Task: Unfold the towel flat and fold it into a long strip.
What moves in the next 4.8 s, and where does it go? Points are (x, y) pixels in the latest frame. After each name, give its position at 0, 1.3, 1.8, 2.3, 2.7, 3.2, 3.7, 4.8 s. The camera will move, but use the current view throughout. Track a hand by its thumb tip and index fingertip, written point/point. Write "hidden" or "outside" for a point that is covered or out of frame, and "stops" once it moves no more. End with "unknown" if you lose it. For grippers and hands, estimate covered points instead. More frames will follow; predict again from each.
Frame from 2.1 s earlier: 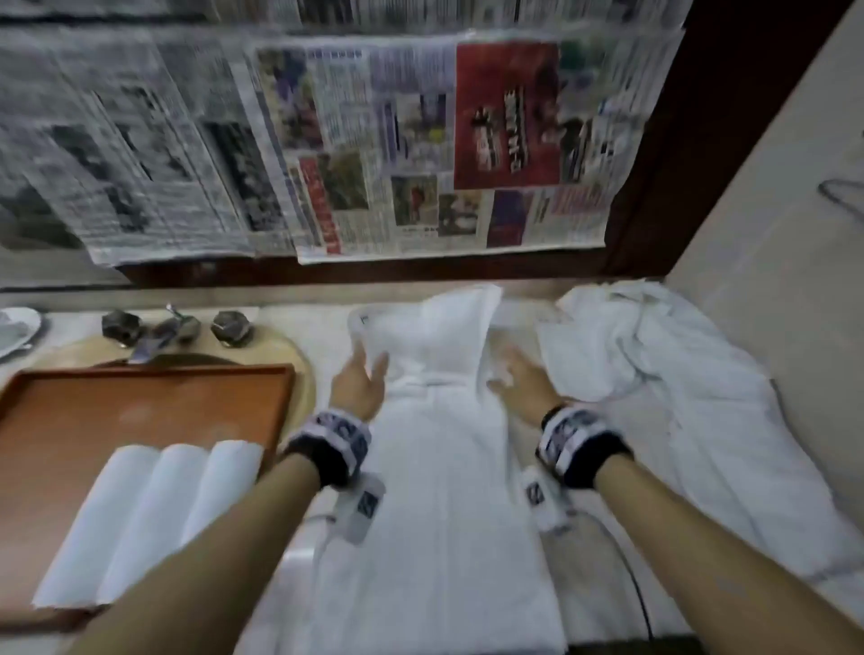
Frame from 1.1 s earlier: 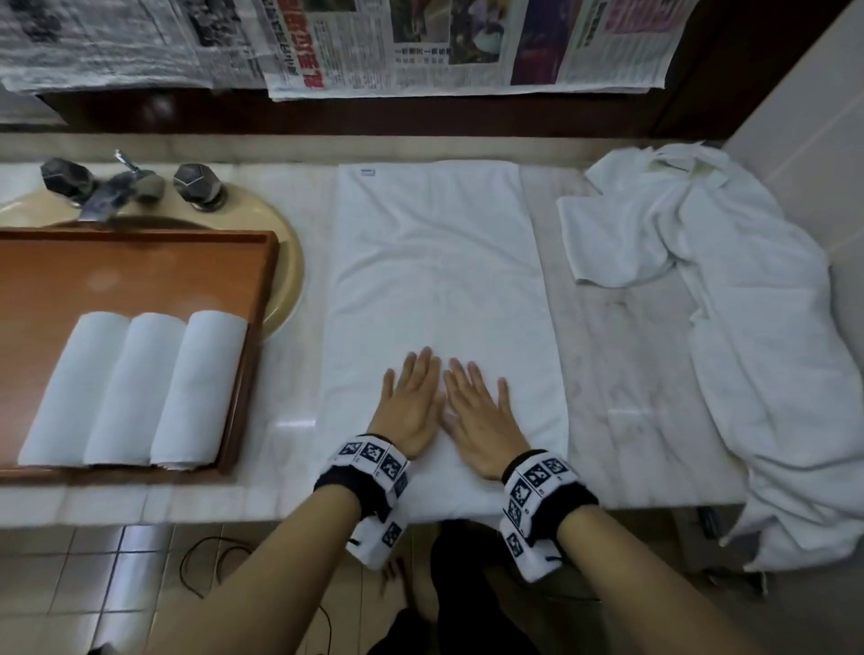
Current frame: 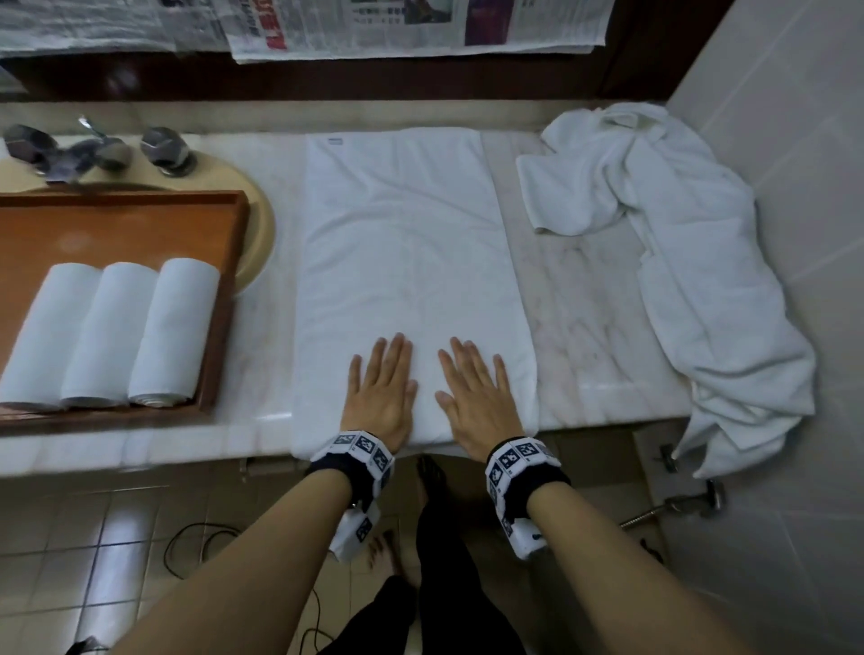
white hand towel: (412, 281) (411, 275) (415, 273) (414, 270) (419, 268) (423, 263) (423, 255) (415, 253)
left hand: (410, 378)/(404, 340) (410, 284)/(391, 267) (416, 245)/(407, 226) (384, 223)/(370, 203) (420, 212)/(415, 200) (413, 190)/(406, 179) (421, 169)/(418, 160) (356, 169)/(334, 154)
right hand: (439, 390)/(443, 352) (427, 302)/(436, 266) (423, 260)/(430, 231) (433, 238)/(447, 207) (413, 238)/(407, 204) (424, 205)/(426, 180) (427, 187)/(426, 162) (455, 169)/(466, 146)

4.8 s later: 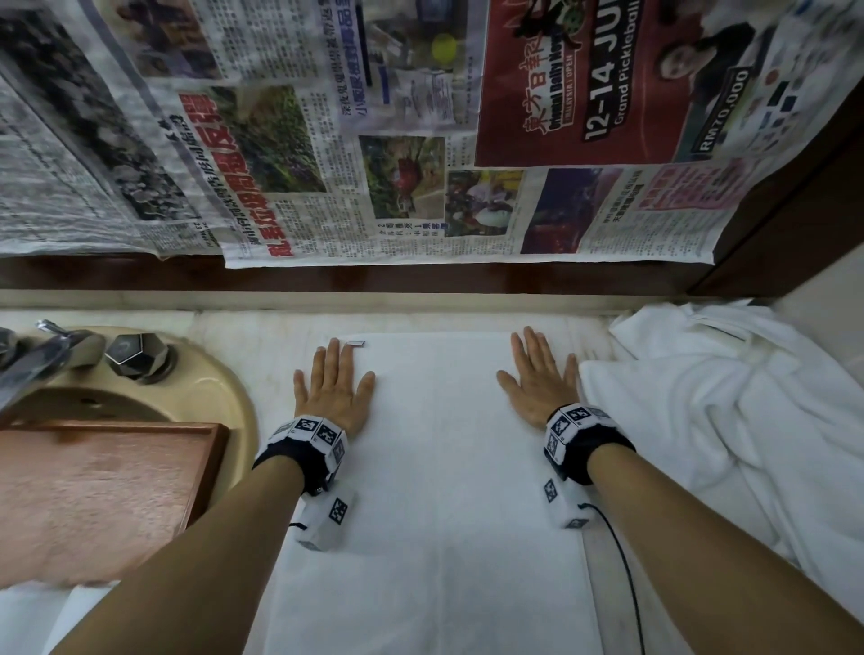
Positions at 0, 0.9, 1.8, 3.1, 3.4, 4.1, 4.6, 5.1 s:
white hand towel: (440, 493) (439, 586) (434, 617) (444, 583) (441, 544) (443, 552) (425, 602) (382, 584)
left hand: (372, 376)/(348, 347) (400, 550)/(396, 494) outside/(317, 635) (418, 507)/(407, 460) (369, 454)/(353, 415) (362, 452)/(341, 408) (491, 518)/(465, 534) (387, 463)/(404, 474)
right hand: (498, 374)/(512, 339) (473, 553)/(480, 495) outside/(518, 626) (440, 508)/(444, 459) (494, 442)/(498, 401) (543, 367)/(539, 364) (443, 350)/(439, 353) (414, 330)/(407, 337)

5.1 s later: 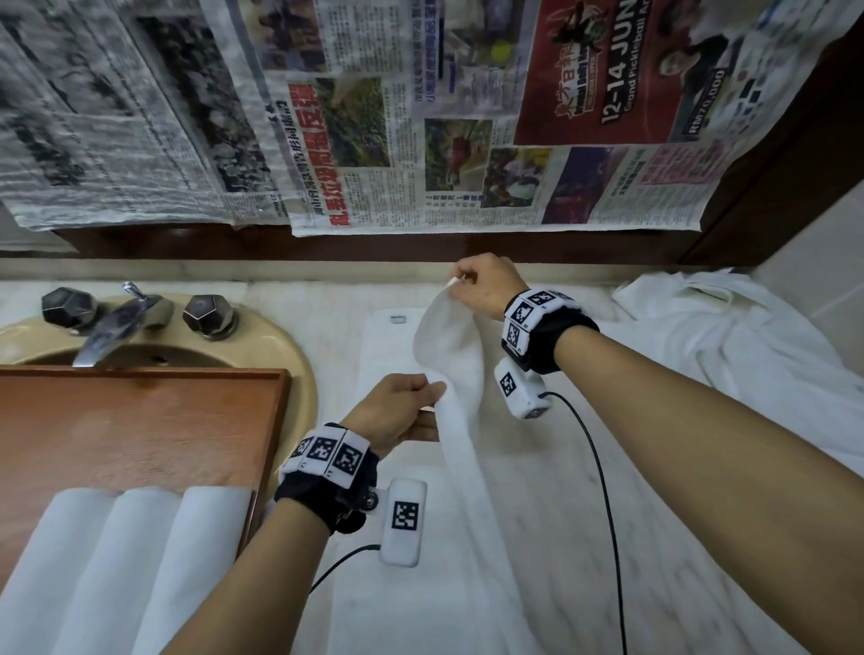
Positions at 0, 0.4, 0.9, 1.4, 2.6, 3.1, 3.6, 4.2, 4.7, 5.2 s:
white hand towel: (439, 486) (419, 472) (419, 459) (417, 456) (412, 501) (413, 513) (417, 539) (414, 549) stops
left hand: (442, 387)/(454, 399) (367, 409)/(371, 433) (361, 392)/(362, 406) (355, 396)/(357, 407) (370, 415)/(357, 415) (421, 596)/(437, 591) outside outside outside outside
right hand: (456, 286)/(449, 292) (398, 308)/(394, 305) (409, 312)/(409, 312) (395, 326)/(398, 303) (451, 465)/(448, 433) (470, 558)/(474, 479) (477, 633)/(464, 533) (478, 646)/(465, 534) (476, 647)/(467, 537) outside

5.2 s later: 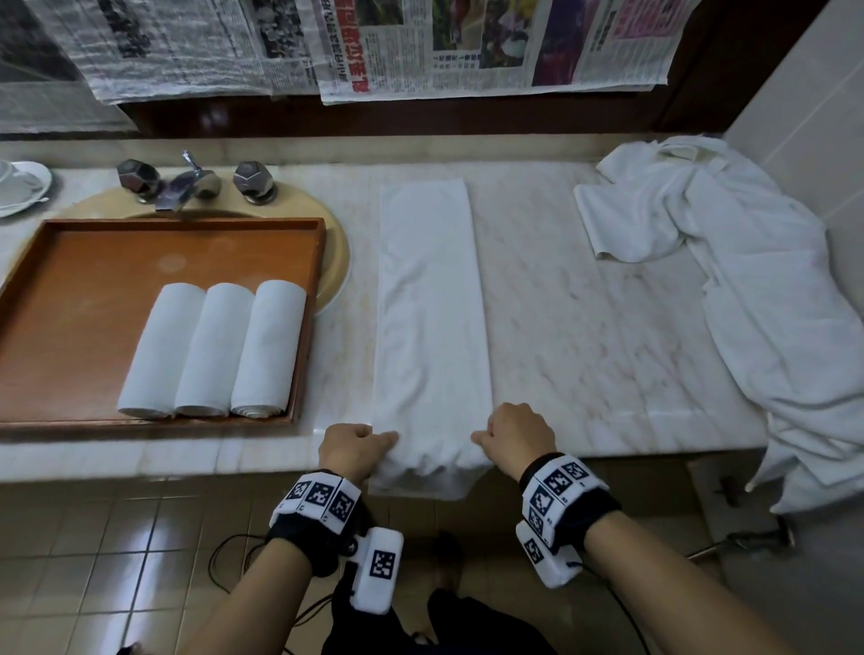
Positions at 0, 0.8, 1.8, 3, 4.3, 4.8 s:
white hand towel: (432, 327) (432, 329) (430, 325) (431, 325) (429, 286) (439, 281)
left hand: (392, 431)/(381, 436) (384, 434)/(381, 444) (379, 434)/(376, 444) (407, 324)/(380, 307) (415, 252)/(408, 228) (411, 201)/(413, 175)
right hand: (476, 431)/(496, 441) (482, 434)/(501, 442) (387, 370)/(378, 379) (448, 338)/(452, 304) (438, 265)/(454, 235) (450, 209)/(457, 184)

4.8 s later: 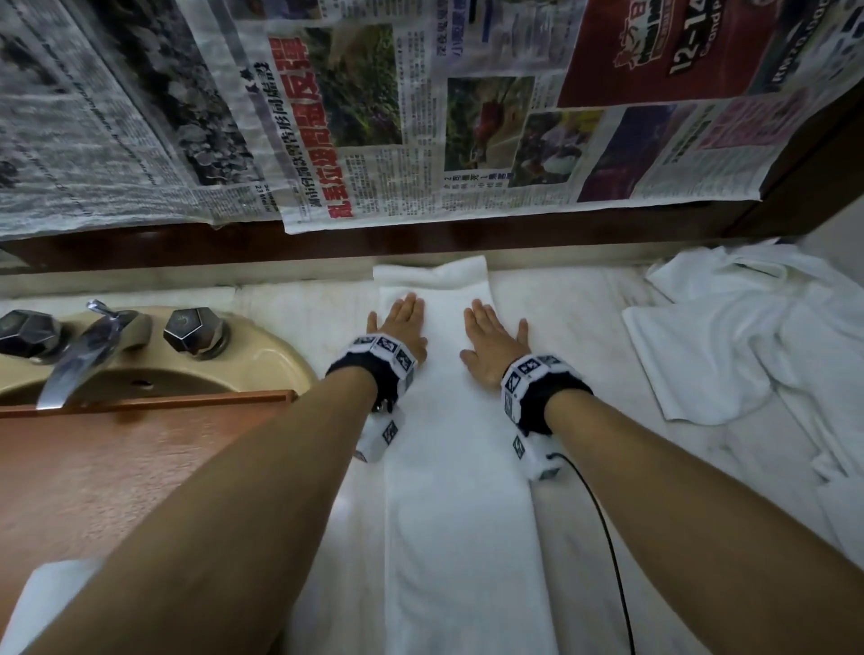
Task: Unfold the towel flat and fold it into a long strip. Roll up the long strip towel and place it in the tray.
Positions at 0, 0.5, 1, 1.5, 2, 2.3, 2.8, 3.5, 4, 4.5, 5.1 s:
white hand towel: (456, 452) (457, 499) (463, 531) (465, 538) (460, 504) (462, 514) (464, 527) (466, 522) (464, 530) (464, 527) (460, 500)
left hand: (413, 338)/(413, 297) (384, 450)/(368, 407) (448, 616)/(436, 546) outside/(402, 600) (400, 564)/(384, 504) outside/(429, 582) outside/(435, 619) (460, 631)/(435, 566) (414, 569)/(368, 527) (453, 490)/(415, 451) (441, 493)/(430, 440)
right hand: (465, 350)/(471, 309) (529, 445)/(549, 402) (493, 631)/(492, 556) outside/(530, 606) (512, 573)/(514, 507) outside/(491, 580) outside/(499, 620) (521, 642)/(510, 574) (509, 608)/(517, 530) (504, 548)/(506, 492) (478, 534)/(496, 462)

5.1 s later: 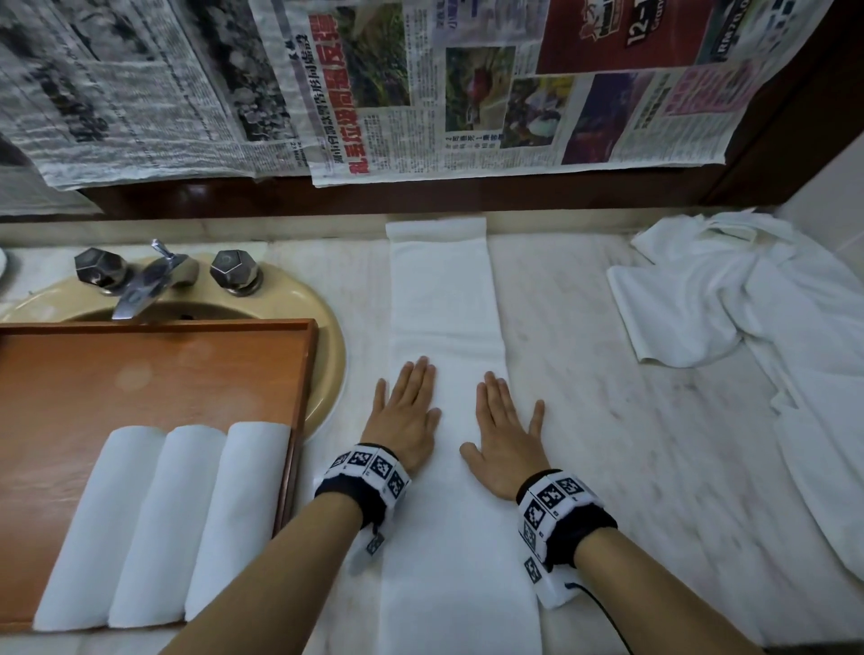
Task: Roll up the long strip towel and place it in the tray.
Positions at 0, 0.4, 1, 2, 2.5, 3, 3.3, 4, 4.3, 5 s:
white hand towel: (452, 419) (453, 408) (453, 413) (460, 439) (459, 437) (459, 436) (459, 433) stops
left hand: (435, 407)/(428, 366) (427, 358)/(420, 319) (438, 507)/(435, 456) (425, 621)/(424, 600) (412, 588)/(410, 587) (427, 601)/(427, 583) (424, 587)/(420, 569) (416, 570)/(422, 567) (432, 593)/(428, 568) (419, 566)/(422, 554)
right hand: (465, 442)/(484, 386) (463, 385)/(478, 340) (480, 514)/(493, 459) (521, 615)/(513, 601) (541, 583)/(531, 585) (513, 628)/(523, 626) (518, 590)/(512, 578) (526, 564)/(522, 568) (507, 618)/(512, 605) (518, 558)/(517, 560)

